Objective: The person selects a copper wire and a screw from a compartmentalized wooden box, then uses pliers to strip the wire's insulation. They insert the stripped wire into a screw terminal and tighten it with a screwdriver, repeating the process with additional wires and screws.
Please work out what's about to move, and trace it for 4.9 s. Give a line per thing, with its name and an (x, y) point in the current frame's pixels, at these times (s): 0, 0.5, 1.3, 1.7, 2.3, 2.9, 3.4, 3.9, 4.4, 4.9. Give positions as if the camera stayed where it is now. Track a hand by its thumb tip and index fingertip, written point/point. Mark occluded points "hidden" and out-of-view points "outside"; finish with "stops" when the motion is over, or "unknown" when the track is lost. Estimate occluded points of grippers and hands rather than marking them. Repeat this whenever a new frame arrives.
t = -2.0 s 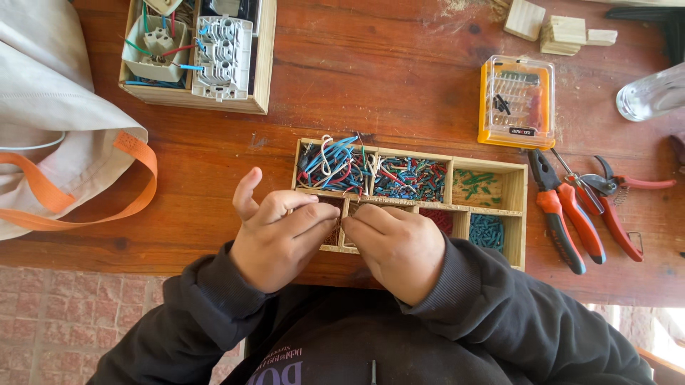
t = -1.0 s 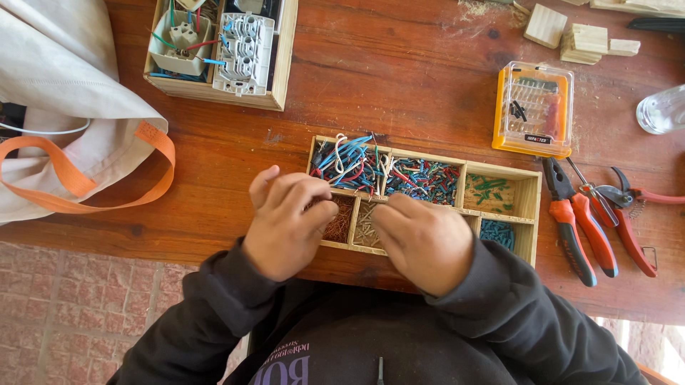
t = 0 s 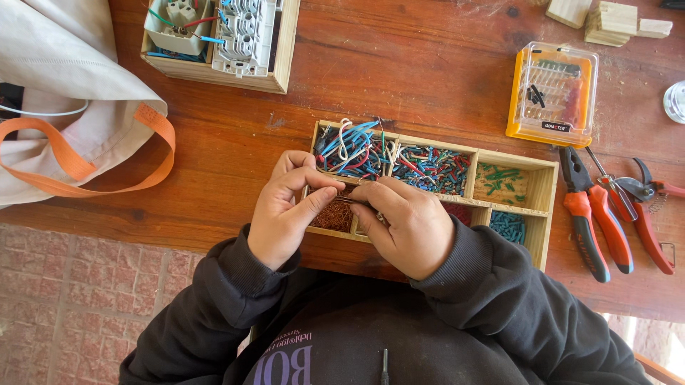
thin metal tweezers: (362, 204) (355, 199) (359, 203) (357, 202) (352, 198) (355, 201) (353, 201) stops
left hand: (333, 189)/(341, 186) (336, 191)/(342, 187) (320, 184)/(330, 185) (326, 187)/(334, 184) (328, 188)/(334, 184) (321, 184)/(330, 181) (326, 190)/(333, 190) (312, 181)/(322, 188) (320, 185)/(329, 189) (321, 187)/(328, 192)

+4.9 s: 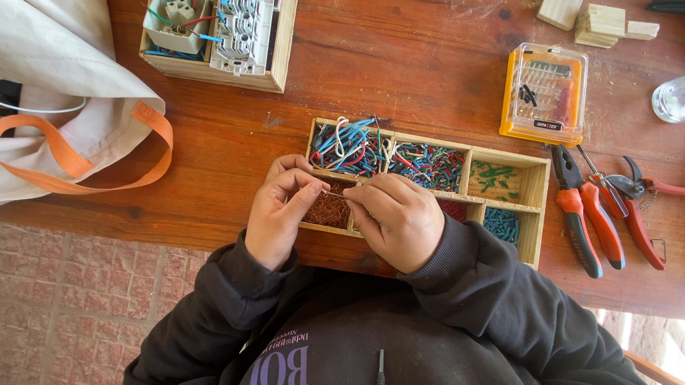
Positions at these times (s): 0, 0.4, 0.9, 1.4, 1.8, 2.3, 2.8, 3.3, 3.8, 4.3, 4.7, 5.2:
short white insulated wire: (334, 194) hidden hidden hidden hidden hidden hidden (441, 226) (441, 240) (445, 235) (485, 249) (534, 264)
thin metal tweezers: (347, 198) (393, 213) (467, 215) (502, 194) (483, 178) (478, 179) (478, 181) (511, 200) (543, 218) (574, 236) (574, 235) (577, 243)
left hand: (318, 184)/(326, 189) (336, 195)/(339, 198) (375, 209)/(374, 211) (320, 157)/(330, 158) (287, 130)/(299, 136) (303, 133)/(317, 141) (306, 134)/(319, 143) (378, 204)/(393, 189) (421, 223)/(419, 230) (448, 239)/(439, 240) (485, 249)/(481, 255) (528, 250)/(528, 258)
right hand: (351, 199)/(347, 199) (386, 210)/(380, 210) (442, 209)/(437, 201) (471, 188)/(468, 177) (461, 184)/(462, 183) (458, 182)/(454, 179) (465, 183)/(461, 181) (476, 218)/(476, 226) (477, 238)/(468, 240) (555, 233)/(557, 229) (551, 234)/(558, 233) (624, 232)/(632, 222)

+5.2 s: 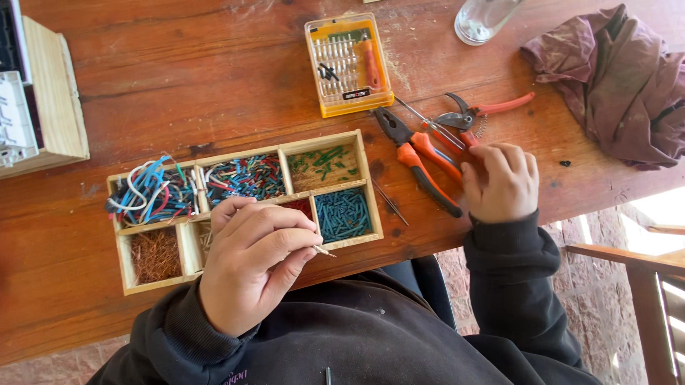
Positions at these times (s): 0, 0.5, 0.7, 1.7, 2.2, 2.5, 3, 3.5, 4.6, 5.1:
red-handled cutting shears: (472, 130) (520, 143) (558, 178) (169, 301) (175, 294) (192, 294) (186, 295) (195, 294) (199, 295) (209, 297)
short white insulated wire: (322, 250) (344, 234) (318, 241) (81, 279) (79, 276) (89, 277) (95, 274) (104, 275) (91, 276) (81, 276)
left hand: (309, 240)/(317, 247) (338, 234)/(343, 239) (306, 241)/(317, 237) (82, 279)/(78, 273) (73, 274)/(79, 274) (83, 279)/(91, 274) (89, 275)/(99, 272) (100, 275)/(105, 274) (81, 275)/(97, 275) (76, 278)/(95, 279)
right hand: (466, 165)/(468, 153) (521, 178)/(526, 163) (587, 223)/(578, 199) (196, 350)/(195, 310) (195, 337)/(198, 295) (216, 335)/(208, 290) (206, 336)/(206, 295) (217, 341)/(192, 279) (221, 337)/(196, 285) (238, 339)/(200, 287)

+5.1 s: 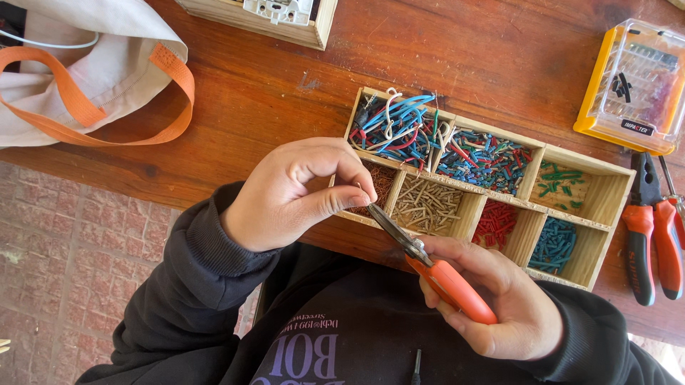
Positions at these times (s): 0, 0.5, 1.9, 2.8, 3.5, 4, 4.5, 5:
red-handled cutting shears: (428, 266) (427, 263) (422, 267) (421, 265) (412, 272) (441, 262) (435, 275) (429, 271)
short white insulated wire: (365, 194) (368, 193) (362, 207) (363, 197) (358, 210) (358, 176) (365, 191) (365, 195)
left hand: (371, 197)/(367, 201) (372, 193)/(370, 199) (368, 197)/(363, 207) (372, 208)/(374, 200) (362, 206)/(350, 200) (347, 169)/(339, 167) (360, 181)/(357, 180) (359, 189)/(370, 190)
right hand: (447, 325)/(415, 248) (453, 326)/(413, 244) (447, 335)/(403, 247) (437, 331)/(403, 245) (427, 329)/(398, 245) (447, 340)/(410, 240) (457, 355)/(401, 253) (458, 346)/(404, 255)

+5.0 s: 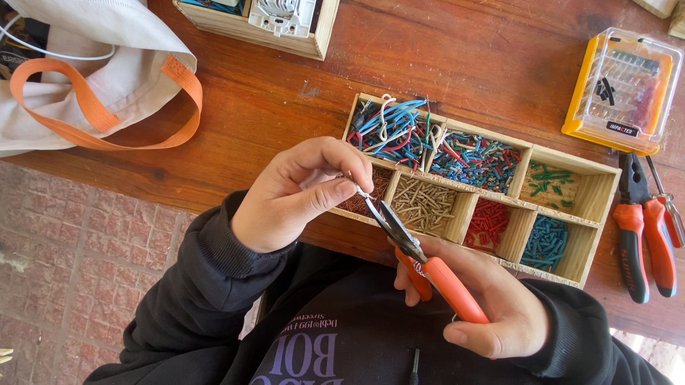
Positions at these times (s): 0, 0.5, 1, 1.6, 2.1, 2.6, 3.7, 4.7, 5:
red-handled cutting shears: (421, 263) (419, 264) (418, 261) (420, 260) (421, 259) (420, 260) (422, 262) (404, 244) (399, 246)
short white insulated wire: (360, 190) (367, 195) (373, 195) (374, 196) (376, 196) (372, 199) (373, 195) (353, 181) (343, 183)
left hand: (354, 185)/(364, 186) (367, 194)/(373, 192) (374, 200)/(382, 197) (379, 202)/(382, 198) (379, 203)/(383, 199) (378, 207)/(381, 201) (376, 197)/(382, 201) (358, 188)/(361, 193) (339, 177)/(357, 185)
right hand: (448, 332)/(398, 250) (441, 333)/(398, 243) (438, 330)/(401, 239) (441, 326)/(397, 244) (443, 325)/(399, 248) (446, 327)/(397, 257) (442, 330)/(407, 241) (412, 295)/(383, 261) (401, 294)/(378, 231)

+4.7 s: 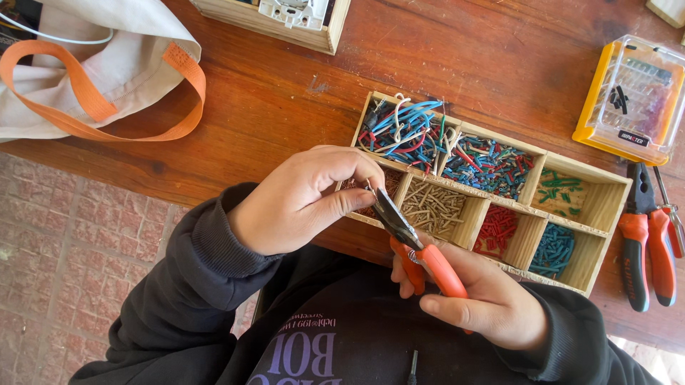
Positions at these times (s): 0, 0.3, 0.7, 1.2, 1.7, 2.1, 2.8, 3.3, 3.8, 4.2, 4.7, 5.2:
short white insulated wire: (370, 186) (360, 188) (356, 192) (363, 193) (364, 190) (362, 190) (362, 195) (363, 187) (361, 176) (361, 183) (375, 195) (377, 187)
left hand: (376, 194)/(377, 199) (358, 182)/(374, 190) (363, 181)/(367, 192) (368, 181)/(362, 193) (368, 181)/(365, 193) (369, 178)/(366, 191) (365, 184)/(365, 194) (352, 175)/(360, 181) (351, 184)/(358, 184) (345, 184)/(350, 184) (355, 202)/(349, 203) (373, 198)/(378, 179)
right hand: (427, 305)/(394, 267) (414, 303)/(390, 236) (417, 309)/(381, 234) (419, 307)/(383, 235) (416, 302)/(390, 250) (417, 299)/(399, 239) (416, 308)/(384, 230) (423, 309)/(382, 237) (432, 307)/(385, 239) (435, 312)/(389, 252) (434, 321)/(394, 248) (431, 314)/(413, 279)

